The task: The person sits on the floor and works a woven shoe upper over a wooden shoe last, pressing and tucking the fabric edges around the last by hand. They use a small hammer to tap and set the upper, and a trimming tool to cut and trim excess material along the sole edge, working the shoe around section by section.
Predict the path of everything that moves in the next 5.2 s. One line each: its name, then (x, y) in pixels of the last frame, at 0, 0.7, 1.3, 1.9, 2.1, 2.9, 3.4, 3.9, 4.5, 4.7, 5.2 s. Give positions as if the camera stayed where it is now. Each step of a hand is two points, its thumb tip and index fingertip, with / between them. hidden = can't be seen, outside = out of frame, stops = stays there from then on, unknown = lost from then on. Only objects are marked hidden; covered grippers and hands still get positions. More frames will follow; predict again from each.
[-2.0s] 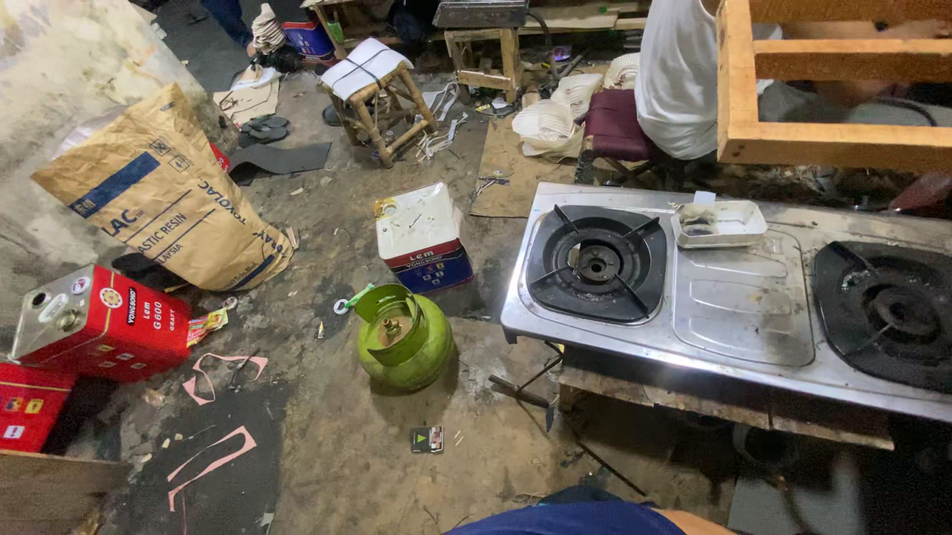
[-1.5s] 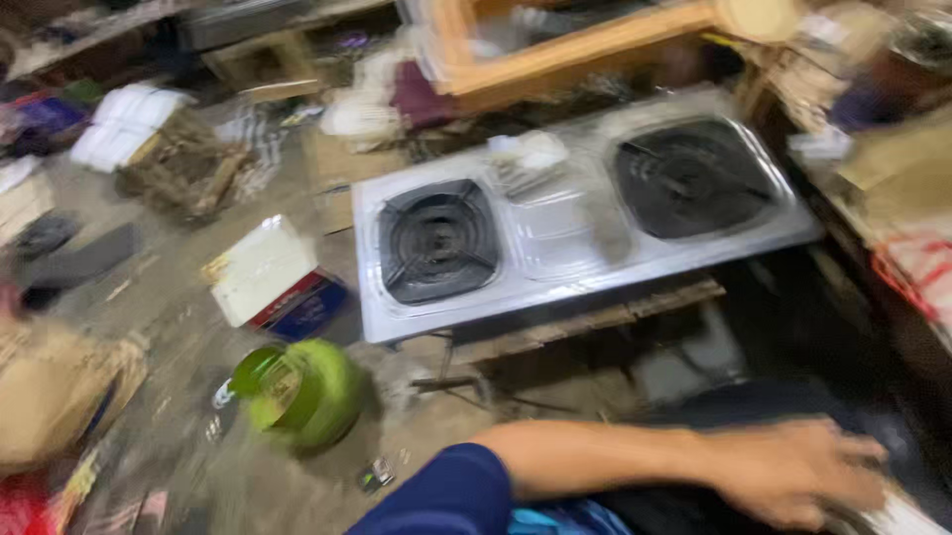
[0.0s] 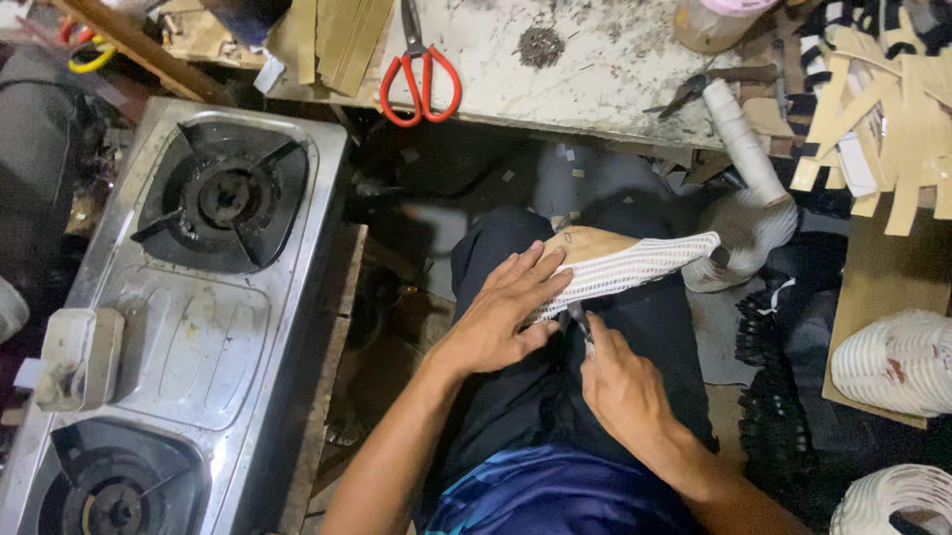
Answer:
white woven shoe upper on wooden last: (607, 265) (610, 262) (609, 260) (612, 260) (609, 260) (613, 256) (595, 252) (598, 256) (577, 367) (591, 373) (593, 376)
metal pincers with white-wrapped handles: (585, 327) (630, 317) (629, 319) (648, 316) (643, 305) (643, 282) (648, 266) (584, 305) (627, 365) (629, 350) (636, 325)
left hand: (552, 331)/(572, 272) (556, 307)/(587, 263) (586, 295)/(610, 249) (588, 298)/(612, 251) (621, 278)/(627, 234) (596, 272)/(609, 219) (511, 280)/(511, 247) (514, 287)/(523, 254) (576, 335)/(581, 259) (598, 339)/(607, 275) (600, 335)/(613, 282)
right hand: (590, 356)/(593, 315) (634, 339)/(628, 292) (633, 339)/(614, 313) (655, 341)/(650, 300) (650, 332)/(651, 293) (635, 300)/(640, 305) (634, 277)/(638, 275) (575, 314)/(586, 315) (628, 384)/(615, 385) (645, 379)/(626, 341) (678, 367)/(654, 302)

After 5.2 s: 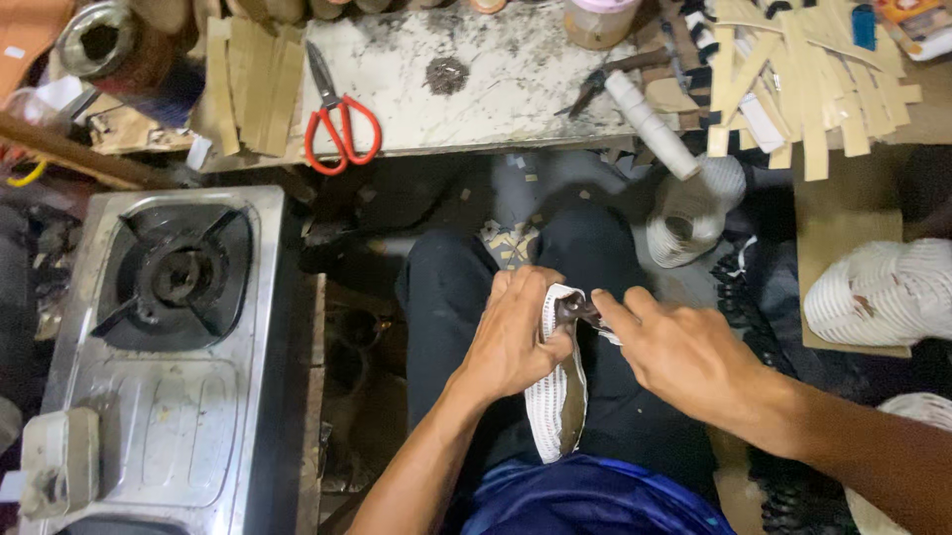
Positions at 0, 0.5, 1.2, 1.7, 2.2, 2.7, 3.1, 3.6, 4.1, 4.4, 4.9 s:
white woven shoe upper on wooden last: (558, 376) (535, 372) (528, 368) (549, 370) (546, 374) (543, 384) (545, 385) (542, 375) (559, 370) stops
metal pincers with white-wrapped handles: (592, 317) (604, 266) (556, 215) (582, 301) (580, 322) (573, 345) (561, 336) (581, 350) (593, 317) (590, 325) (601, 323)
left hand: (557, 335)/(558, 281) (525, 323)/(516, 278) (512, 308)/(506, 266) (551, 316)/(544, 263) (547, 324)/(546, 275) (530, 304)/(536, 305) (527, 298)/(537, 302) (529, 316)/(543, 283) (566, 333)/(563, 261) (566, 317)/(566, 263) (572, 329)/(572, 264)
right hand: (639, 349)/(604, 291) (622, 286)/(600, 251) (565, 222)/(556, 226) (584, 324)/(607, 339) (577, 338)/(572, 322) (585, 360)/(575, 352) (566, 359)/(575, 346) (578, 362)/(588, 373) (646, 353)/(603, 297) (607, 364)/(593, 307) (629, 360)/(608, 303)

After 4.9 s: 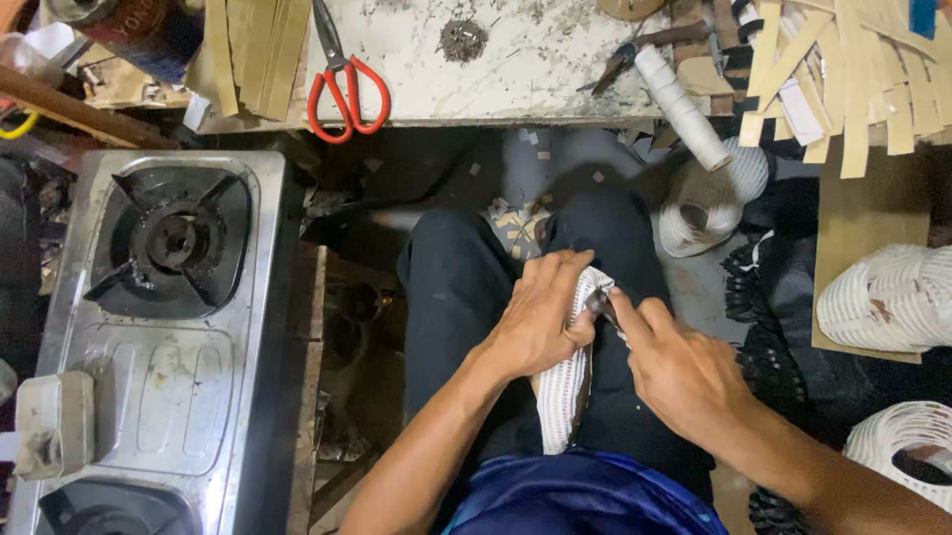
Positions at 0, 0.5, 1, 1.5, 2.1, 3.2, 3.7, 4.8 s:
metal pincers with white-wrapped handles: (610, 315) (614, 322) (598, 324) (657, 362) (603, 311) (611, 324) (696, 401) (609, 306)
left hand: (579, 319)/(585, 251) (583, 312)/(585, 260) (565, 299)/(575, 276) (548, 280)/(569, 270) (573, 335)/(575, 247) (566, 318)/(578, 269) (530, 263)/(555, 262) (552, 272)/(559, 257)
right hand: (636, 355)/(619, 295) (622, 350)/(608, 301) (608, 357)/(606, 311) (614, 348)/(614, 342) (640, 342)/(615, 287) (612, 349)/(618, 330) (624, 361)/(624, 346) (574, 334)/(586, 309)

